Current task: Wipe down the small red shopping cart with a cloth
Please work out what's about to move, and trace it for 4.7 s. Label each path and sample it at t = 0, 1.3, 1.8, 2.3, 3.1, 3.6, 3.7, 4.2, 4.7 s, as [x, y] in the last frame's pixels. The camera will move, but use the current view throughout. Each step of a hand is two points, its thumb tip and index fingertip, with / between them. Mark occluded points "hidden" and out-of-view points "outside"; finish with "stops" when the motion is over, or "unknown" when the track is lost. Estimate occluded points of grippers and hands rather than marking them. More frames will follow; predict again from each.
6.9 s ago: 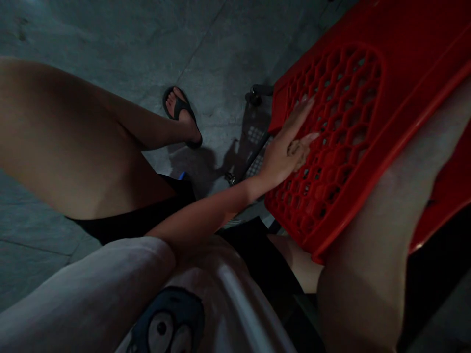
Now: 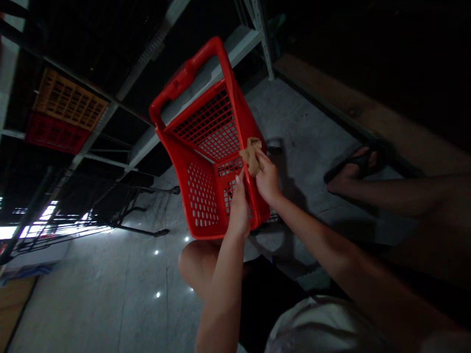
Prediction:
small red shopping cart: [213, 157] hidden [202, 155] [206, 148] [200, 151] [200, 156] [200, 157] [204, 158] [205, 157]
tan cloth: [251, 155] [242, 169] [242, 157] [244, 164] [235, 141] [236, 117] [236, 145] [229, 102] [231, 135]
right hand: [250, 164]/[246, 150] [240, 172]/[238, 161] [243, 162]/[244, 160] [243, 163]/[245, 161] [229, 142]/[231, 139] [231, 119]/[230, 116] [231, 143]/[229, 140] [225, 102]/[218, 101] [236, 136]/[222, 128]

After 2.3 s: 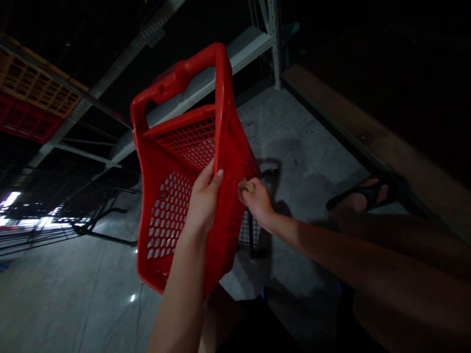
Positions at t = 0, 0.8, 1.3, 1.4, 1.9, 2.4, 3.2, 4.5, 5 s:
small red shopping cart: [197, 175] [189, 176] [188, 183] [188, 185] [193, 191] [195, 187] [202, 179] [201, 171] [200, 165]
tan cloth: [244, 188] [237, 165] [243, 137] [238, 174] [237, 118] [234, 162] [269, 157] [249, 170] hidden
left hand: [228, 170]/[228, 153] [219, 167]/[223, 155] [218, 155]/[234, 151] [210, 153]/[232, 151] [209, 155]/[247, 149] [220, 150]/[234, 143] [226, 153]/[236, 147] [216, 138]/[210, 124] [212, 134]/[212, 135]
right hand: [243, 187]/[246, 185] [229, 165]/[232, 162] [236, 139]/[235, 135] [233, 171]/[230, 167] [231, 117]/[221, 114] [240, 164]/[222, 152] [269, 159]/[265, 152] [246, 166]/[244, 160] unknown

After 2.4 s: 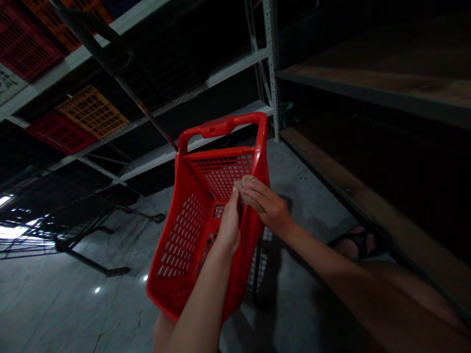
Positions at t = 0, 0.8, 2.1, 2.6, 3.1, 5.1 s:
small red shopping cart: [215, 211] [222, 204] [219, 198] [219, 194] [215, 184] [208, 183]
tan cloth: [247, 195] [270, 195] [253, 204] hidden hidden hidden
left hand: [238, 185]/[248, 181] [242, 188]/[249, 184] [235, 176]/[230, 165] [233, 173]/[230, 173] [233, 167]/[230, 168] [211, 207]/[214, 199]
right hand: [251, 197]/[240, 187] [270, 197]/[267, 190] [251, 200]/[249, 195] unknown

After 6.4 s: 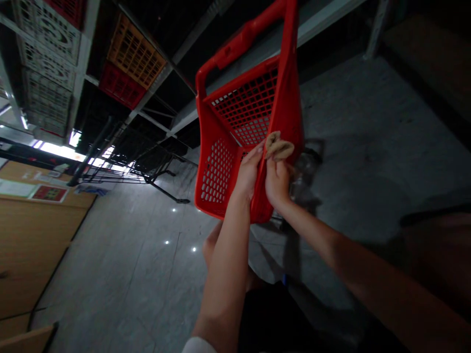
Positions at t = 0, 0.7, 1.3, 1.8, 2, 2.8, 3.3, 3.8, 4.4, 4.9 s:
small red shopping cart: [247, 127] [237, 153] [230, 153] [240, 163] [247, 164] [246, 162] [239, 165] [241, 160] [271, 174] [279, 174]
tan cloth: [269, 174] [290, 172] [289, 203] [293, 218] [303, 218] [248, 250] [246, 258] [248, 260] [323, 335] [250, 202]
left hand: [263, 149]/[271, 140] [238, 191]/[246, 189] [244, 202]/[250, 197] [278, 223]/[284, 214] [281, 224]/[287, 222] [279, 225]/[282, 227] [272, 228]/[273, 229] [244, 231]/[249, 228] [329, 293]/[317, 283] [249, 180]/[245, 184]

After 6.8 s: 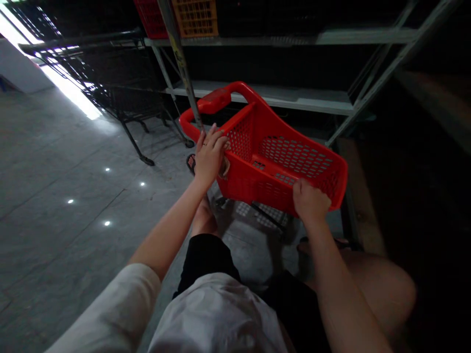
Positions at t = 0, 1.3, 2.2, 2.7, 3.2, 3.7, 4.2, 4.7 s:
small red shopping cart: [261, 157] [262, 163] [260, 154] [258, 152] [255, 151] [249, 150] [245, 150] [244, 148]
tan cloth: [223, 165] [224, 177] [256, 184] [251, 192] [233, 176] [238, 185] [269, 208] [238, 181]
left hand: [225, 145]/[230, 140] [219, 176]/[222, 166] [251, 190]/[256, 184] [256, 197]/[254, 196] [231, 179]/[232, 176] [232, 184]/[229, 173] [272, 216]/[271, 209] [248, 190]/[246, 186]
right hand: [299, 184]/[299, 187] [294, 194]/[294, 196] [288, 188]/[290, 192] [273, 186]/[275, 190] [276, 181]/[266, 190] [288, 174]/[264, 182] [283, 170]/[266, 176] [280, 169]/[268, 173]

